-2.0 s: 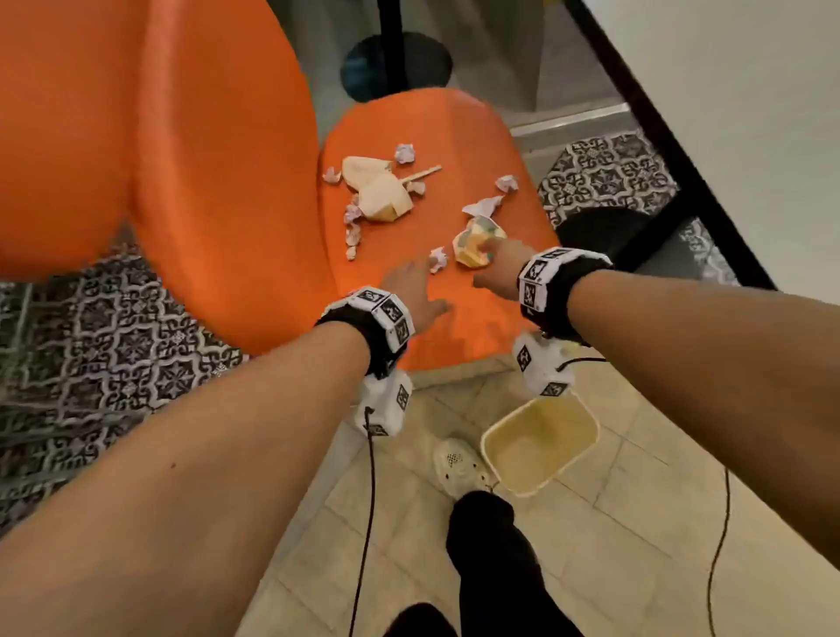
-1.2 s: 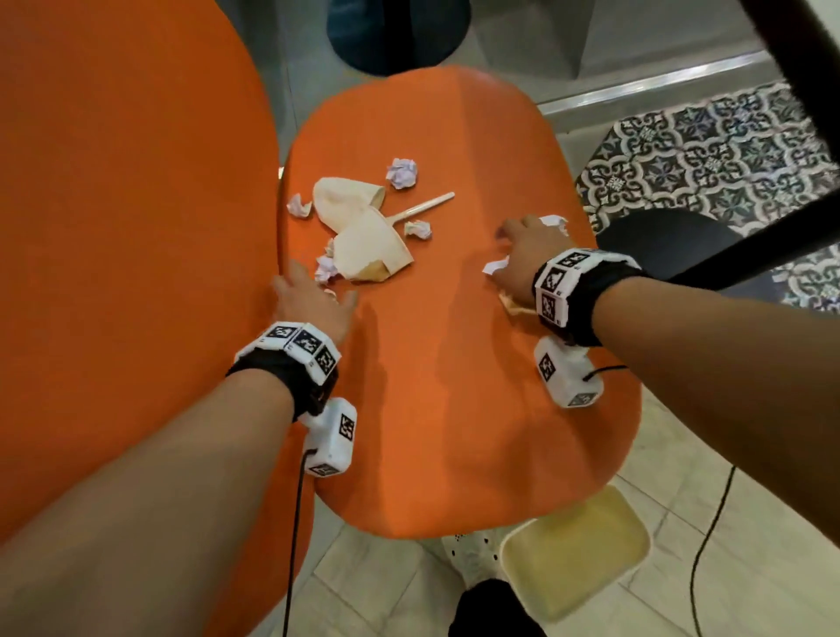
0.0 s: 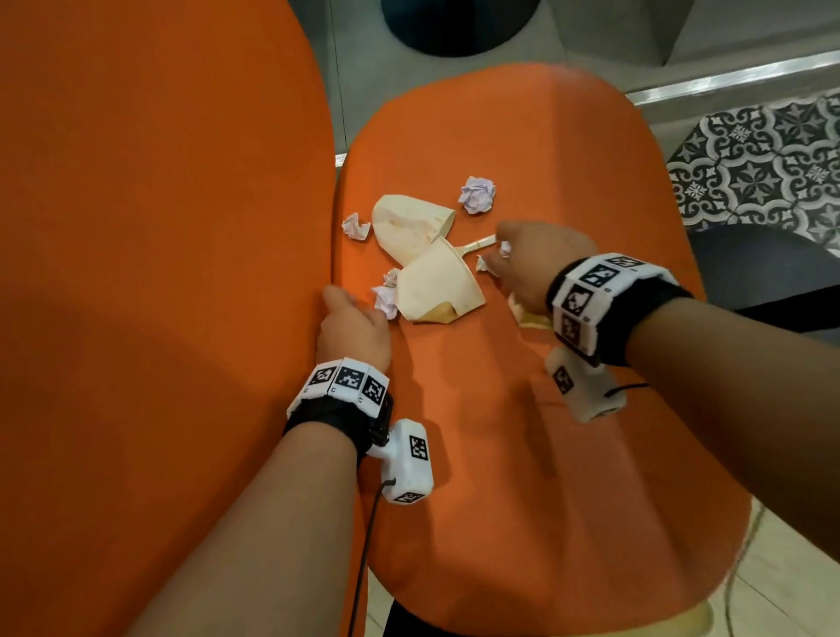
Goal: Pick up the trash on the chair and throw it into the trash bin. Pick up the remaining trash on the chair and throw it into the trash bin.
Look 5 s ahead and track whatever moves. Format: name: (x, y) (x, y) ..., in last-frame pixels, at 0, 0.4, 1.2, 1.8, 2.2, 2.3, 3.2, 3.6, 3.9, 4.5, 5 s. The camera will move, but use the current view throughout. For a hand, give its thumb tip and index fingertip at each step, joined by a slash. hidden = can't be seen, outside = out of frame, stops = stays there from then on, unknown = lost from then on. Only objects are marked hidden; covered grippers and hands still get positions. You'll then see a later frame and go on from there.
crushed patterned paper cup: (526, 314) (524, 318) (592, 321) outside outside outside hidden hidden hidden hidden hidden
flattened paper cup with brown base: (438, 284) (438, 284) (438, 284) (438, 284) (438, 284) (438, 284) (464, 285) (430, 247) (420, 264) (425, 279) (504, 336)
flattened cream paper cup: (411, 225) (411, 225) (411, 225) (411, 225) (411, 225) (411, 225) (411, 225) (416, 204) (415, 220) (437, 247) (575, 347)
cream plastic fork: (478, 244) (478, 244) (478, 244) (478, 244) (478, 244) (478, 244) (478, 244) (468, 177) (467, 206) (436, 197) (662, 338)
large crumpled paper ball: (476, 196) (476, 196) (476, 196) (476, 196) (476, 196) (476, 196) (476, 196) (468, 200) (461, 207) (449, 219) (646, 359)
long crumpled white paper: (505, 248) (491, 253) (608, 236) outside hidden hidden hidden hidden hidden hidden hidden
crumpled white paper piece: (386, 299) (400, 295) (438, 284) outside (619, 617) hidden hidden hidden hidden hidden hidden
left hand: (364, 304)/(346, 292) (397, 279)/(408, 266) (425, 269)/(424, 236) outside outside/(643, 584) outside/(662, 597) (469, 301)/(426, 245) (430, 262)/(417, 243) (420, 268)/(409, 254) (427, 290)/(418, 270) (503, 337)/(480, 338)
right hand: (490, 245)/(504, 247) (499, 253)/(499, 237) (589, 240)/(592, 223) outside (661, 627)/(678, 572) (689, 631)/(690, 598) (487, 250)/(478, 213) (482, 189)/(479, 171) (472, 199)/(477, 200) (426, 239)/(445, 209) (590, 380)/(634, 386)

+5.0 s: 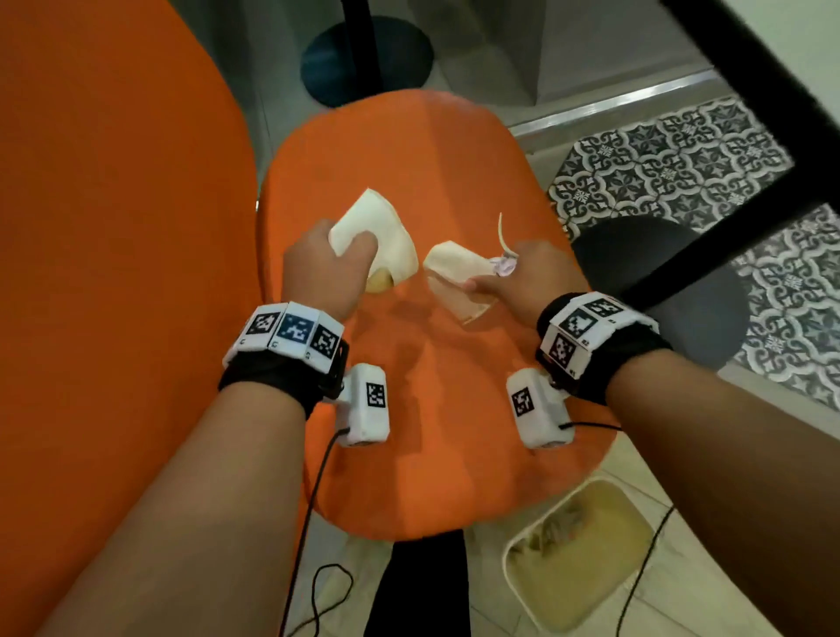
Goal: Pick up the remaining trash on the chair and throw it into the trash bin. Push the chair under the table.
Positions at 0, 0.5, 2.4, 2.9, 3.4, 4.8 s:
orange chair: (322, 328) (322, 328) (322, 328) (322, 328) (322, 328) (531, 247)
flattened paper cup with brown base: (375, 239) (612, 618) hidden hidden hidden hidden
flattened cream paper cup: (459, 277) (634, 571) hidden hidden hidden hidden
cream plastic fork: (504, 239) (666, 564) hidden hidden hidden hidden
large crumpled paper ball: (504, 265) (673, 581) hidden hidden hidden hidden
left hand: (373, 238)/(361, 249) outside/(595, 595) unknown
right hand: (464, 286)/(496, 283) (643, 605)/(653, 570) unknown

